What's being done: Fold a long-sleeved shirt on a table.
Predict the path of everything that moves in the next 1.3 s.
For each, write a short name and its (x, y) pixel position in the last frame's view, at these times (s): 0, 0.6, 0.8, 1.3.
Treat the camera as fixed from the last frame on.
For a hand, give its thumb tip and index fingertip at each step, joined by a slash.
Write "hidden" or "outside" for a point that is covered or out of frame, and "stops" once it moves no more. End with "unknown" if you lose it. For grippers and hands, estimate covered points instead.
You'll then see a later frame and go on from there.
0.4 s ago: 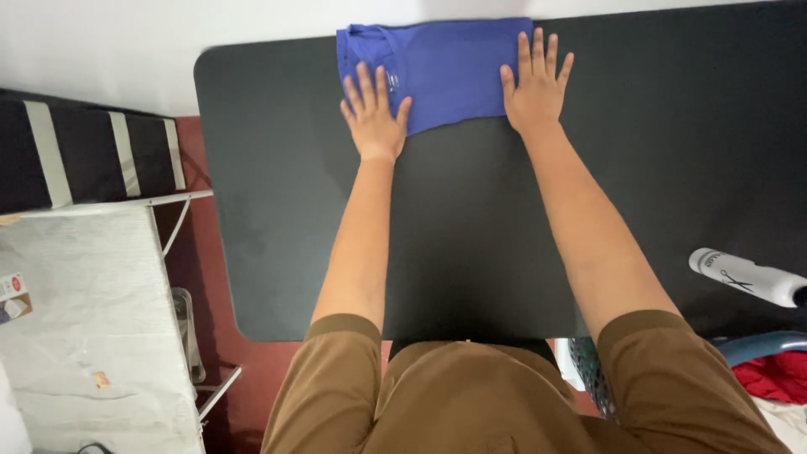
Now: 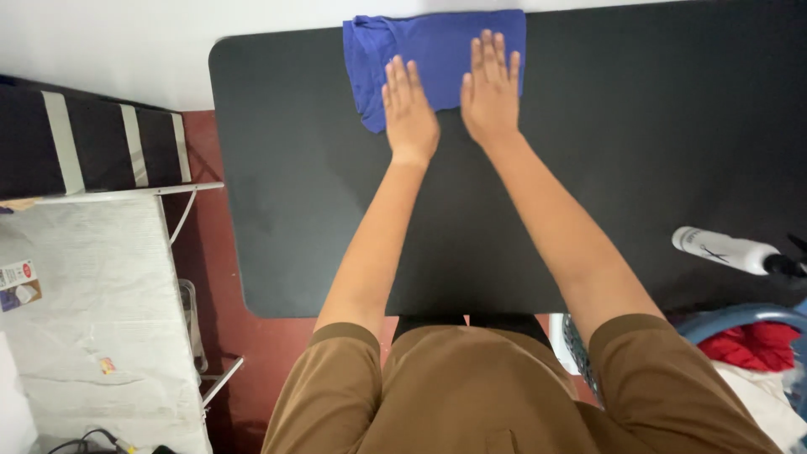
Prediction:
left hand: (418, 102)/(408, 63) (478, 77)/(449, 38) (482, 98)/(453, 62) (547, 304)/(531, 255)
right hand: (467, 74)/(476, 38) (481, 76)/(493, 28) (485, 95)/(499, 47) (555, 293)/(573, 226)

